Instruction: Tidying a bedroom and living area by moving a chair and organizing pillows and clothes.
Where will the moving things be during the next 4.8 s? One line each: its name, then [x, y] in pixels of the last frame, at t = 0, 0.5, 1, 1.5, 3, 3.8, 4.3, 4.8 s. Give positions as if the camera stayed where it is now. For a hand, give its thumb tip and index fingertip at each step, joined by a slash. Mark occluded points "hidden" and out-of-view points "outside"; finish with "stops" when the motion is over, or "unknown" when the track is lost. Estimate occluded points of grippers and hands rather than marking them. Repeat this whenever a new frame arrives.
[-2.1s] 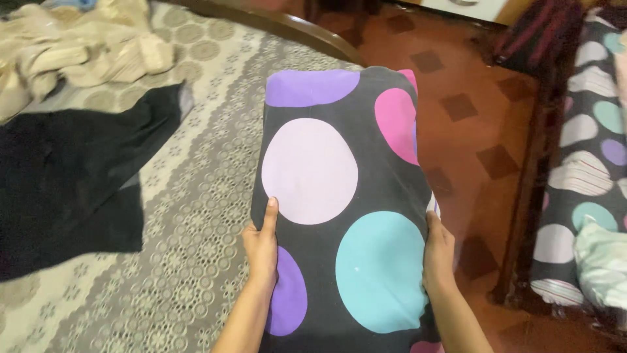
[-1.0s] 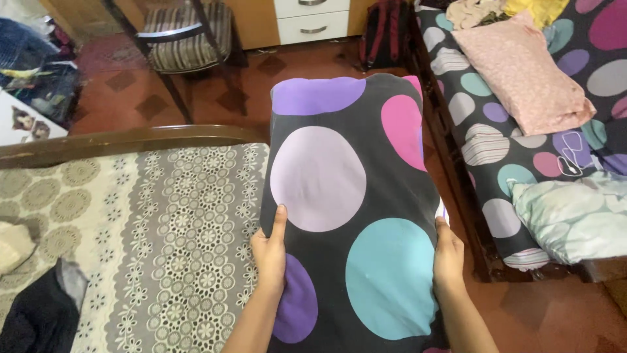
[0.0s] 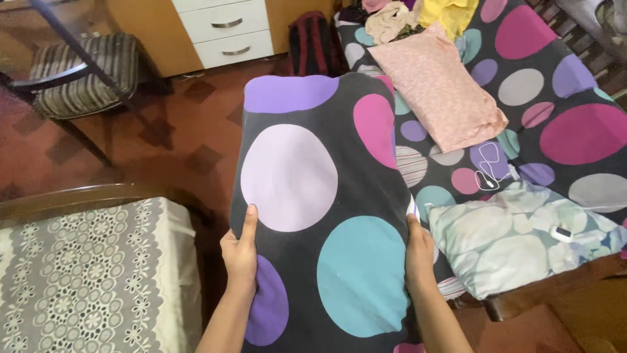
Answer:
black pillow with colorful polka dots: [326, 218] [350, 186] [380, 144] [386, 120] [438, 87] [448, 85] stops
left hand: [251, 208]/[259, 219] [297, 147]/[303, 160] [335, 87]/[337, 104] [348, 58]/[350, 74] [409, 15]/[410, 26] [449, 43]/[446, 37] [477, 52]/[487, 47] [470, 68]/[488, 65]
right hand: [415, 214]/[398, 227] [434, 175]/[418, 182] [448, 123]/[431, 136] [447, 87]/[436, 101] [490, 58]/[485, 68] [494, 44]/[497, 46] [498, 49]/[511, 51] [476, 73]/[496, 75]

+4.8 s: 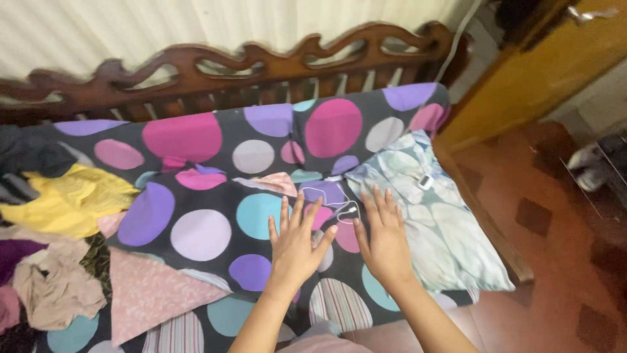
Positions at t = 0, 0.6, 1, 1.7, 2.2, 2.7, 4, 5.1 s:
left hand: [335, 229]/[317, 199] [459, 284]/[441, 238] [535, 320]/[522, 265] outside outside outside outside outside
right hand: [356, 222]/[366, 193] [479, 277]/[500, 249] [560, 317]/[587, 293] outside outside outside outside outside

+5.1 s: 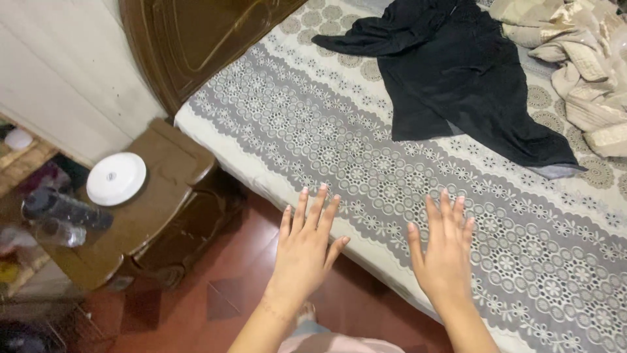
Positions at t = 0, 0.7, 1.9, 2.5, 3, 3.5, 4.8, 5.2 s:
left hand: [346, 239]/[334, 196] [311, 138]/[302, 98] [331, 33]/[324, 2] [340, 12]/outside outside outside outside outside
right hand: [411, 226]/[431, 197] [377, 133]/[398, 109] [393, 28]/[410, 10] [393, 5]/outside outside outside outside outside

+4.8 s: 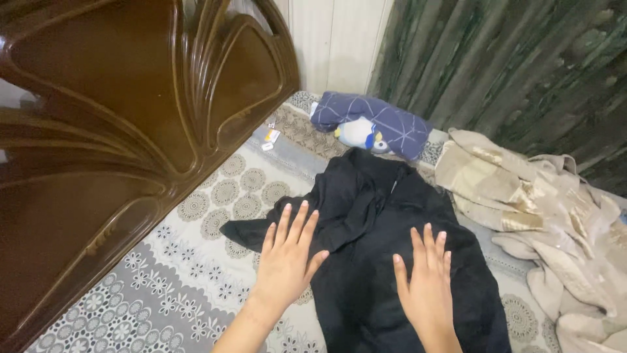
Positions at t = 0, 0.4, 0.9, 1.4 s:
left hand: [325, 252]/[314, 211] [322, 223]/[312, 186] [321, 182]/[318, 150] [325, 180]/[326, 153]
right hand: [397, 256]/[416, 228] [402, 233]/[421, 208] [375, 201]/[394, 182] [360, 206]/[383, 183]

